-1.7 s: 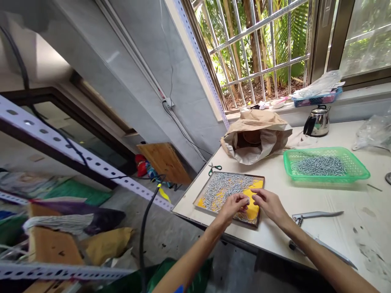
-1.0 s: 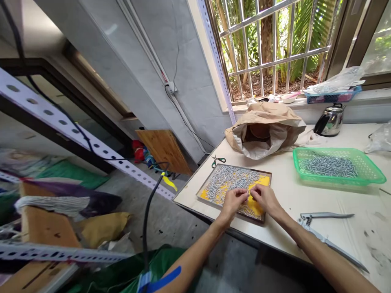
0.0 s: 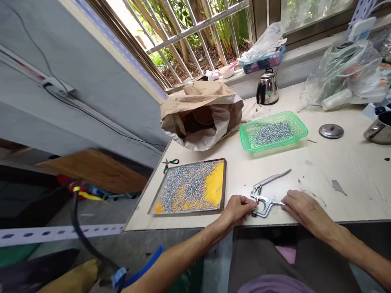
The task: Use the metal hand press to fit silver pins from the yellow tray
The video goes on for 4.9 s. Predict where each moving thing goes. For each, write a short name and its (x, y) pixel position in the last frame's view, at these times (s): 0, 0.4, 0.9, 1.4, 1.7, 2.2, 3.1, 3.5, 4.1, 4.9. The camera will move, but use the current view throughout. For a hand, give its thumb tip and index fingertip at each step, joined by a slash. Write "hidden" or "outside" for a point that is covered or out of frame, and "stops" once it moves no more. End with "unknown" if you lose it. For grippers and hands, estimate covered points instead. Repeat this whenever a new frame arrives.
metal hand press: (268, 201) (267, 201) (266, 206) (266, 206) (271, 203) (279, 197) (265, 198) (262, 199) (267, 198) (267, 202)
small silver pin: (256, 206) (257, 210) (258, 216) (259, 217) hidden hidden hidden hidden hidden hidden
left hand: (261, 203)/(254, 210) (263, 210)/(254, 213) (265, 216)/(252, 218) (265, 216)/(252, 220) (273, 212)/(269, 197) (281, 200)/(276, 195) (308, 233)/(300, 212) (214, 186)/(218, 189) (216, 188)/(220, 191) (262, 207)/(254, 212)
right hand: (284, 202)/(287, 209) (286, 200)/(288, 210) (284, 211)/(272, 182) (284, 206)/(271, 182) (285, 206)/(271, 184) (288, 196)/(289, 197) (265, 190)/(263, 193) (246, 191)/(245, 196) (279, 200)/(278, 202) (290, 201)/(281, 208)

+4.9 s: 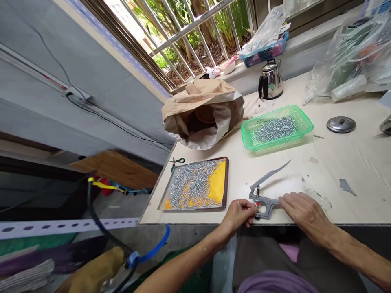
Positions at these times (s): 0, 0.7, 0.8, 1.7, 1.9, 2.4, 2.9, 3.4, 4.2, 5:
metal hand press: (268, 201) (268, 204) (268, 203) (269, 204) (268, 204) (278, 202) (284, 195) (270, 190) (267, 193) (266, 195)
left hand: (263, 207)/(256, 211) (265, 213)/(257, 217) (266, 213)/(257, 217) (267, 215)/(256, 219) (268, 214)/(256, 218) (281, 213)/(278, 187) (290, 200)/(284, 191) (292, 207)/(289, 188) (306, 228)/(295, 195) (216, 167)/(217, 170)
right hand: (291, 201)/(282, 207) (289, 203)/(285, 212) (289, 204)/(285, 213) (283, 209)/(271, 177) (283, 208)/(274, 182) (287, 207)/(279, 188) (293, 196)/(289, 191) (289, 193)/(284, 175) (255, 198)/(257, 203) (276, 192)/(271, 186)

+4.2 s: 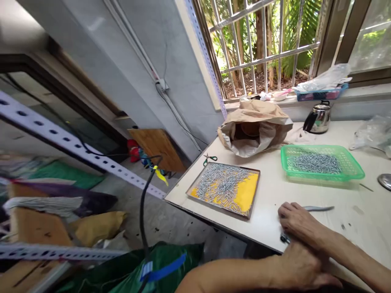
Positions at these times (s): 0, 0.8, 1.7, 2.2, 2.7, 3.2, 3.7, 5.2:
metal hand press: (296, 224) (299, 225) (303, 231) (299, 235) (295, 235) (302, 236) (317, 238) (306, 220)
small silver pin: hidden hidden (287, 233) (285, 241) (285, 243) hidden hidden hidden
left hand: (340, 284)/(330, 239) (246, 177)/(245, 180) (294, 232)/(283, 233) (295, 244)/(282, 245) (296, 243)/(282, 246) (300, 240)/(297, 228) (315, 246)/(317, 232) (316, 240)/(315, 235)
right hand: (282, 223)/(284, 230) (313, 226)/(306, 218) (332, 248)/(323, 254) (321, 245)/(317, 251) (313, 249)/(306, 210) (314, 245)/(314, 226) (327, 247)/(325, 238) (294, 182)/(293, 185)

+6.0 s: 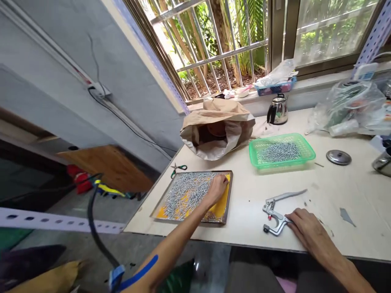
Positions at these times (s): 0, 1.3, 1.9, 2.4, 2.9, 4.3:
metal hand press: (278, 214) (276, 224) (276, 225) (277, 224) (292, 221) (276, 215)
left hand: (225, 181)/(227, 184) (274, 235)/(261, 241) (275, 236)/(263, 241) (273, 228)/(269, 223) (292, 232)/(292, 212) (319, 268)/(304, 236)
right hand: (291, 218)/(286, 219) (290, 225)/(286, 228) (291, 233)/(282, 198) (294, 229)/(290, 212) (303, 231)/(298, 216) (262, 221)/(262, 228)

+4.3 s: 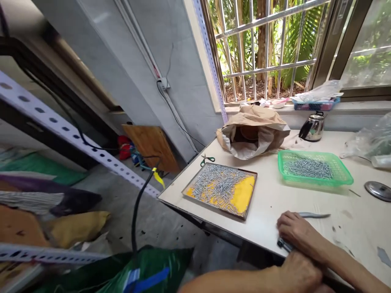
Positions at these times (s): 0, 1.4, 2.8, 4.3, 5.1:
metal hand press: (294, 230) (297, 232) (296, 239) (310, 234) (297, 228)
left hand: outside/(324, 262) (248, 183)/(249, 188) (288, 248)/(280, 247) (313, 240)/(309, 232) (340, 284)/(334, 253)
right hand: (281, 230)/(281, 237) (314, 245)/(308, 241) (317, 246)/(314, 251) (323, 240)/(322, 240) (309, 211)/(305, 213)

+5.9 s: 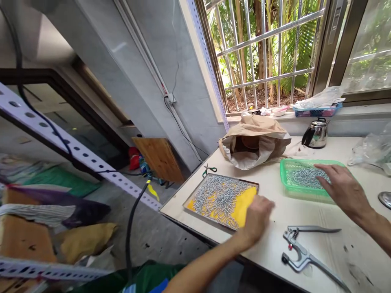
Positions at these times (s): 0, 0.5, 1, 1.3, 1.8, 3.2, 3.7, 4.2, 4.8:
metal hand press: (304, 251) (305, 252) (306, 249) (309, 253) (305, 258) (318, 263) (323, 261) (305, 255) (296, 250)
small silver pin: hidden hidden (287, 240) (288, 253) (288, 266) hidden hidden hidden hidden
left hand: (273, 207)/(275, 210) (250, 185)/(252, 189) (291, 243)/(285, 244) (296, 252)/(284, 253) (290, 267)/(285, 268) (315, 274)/(322, 244) (321, 263)/(315, 261) outside/(344, 287) (255, 218)/(257, 222)
right hand: (318, 178)/(312, 171) (326, 267)/(315, 255) (329, 262)/(324, 271) (331, 264)/(325, 271) (323, 266)/(325, 275) (324, 278)/(319, 247) (331, 259)/(332, 270) (331, 230)/(330, 235) (279, 232)/(277, 239)

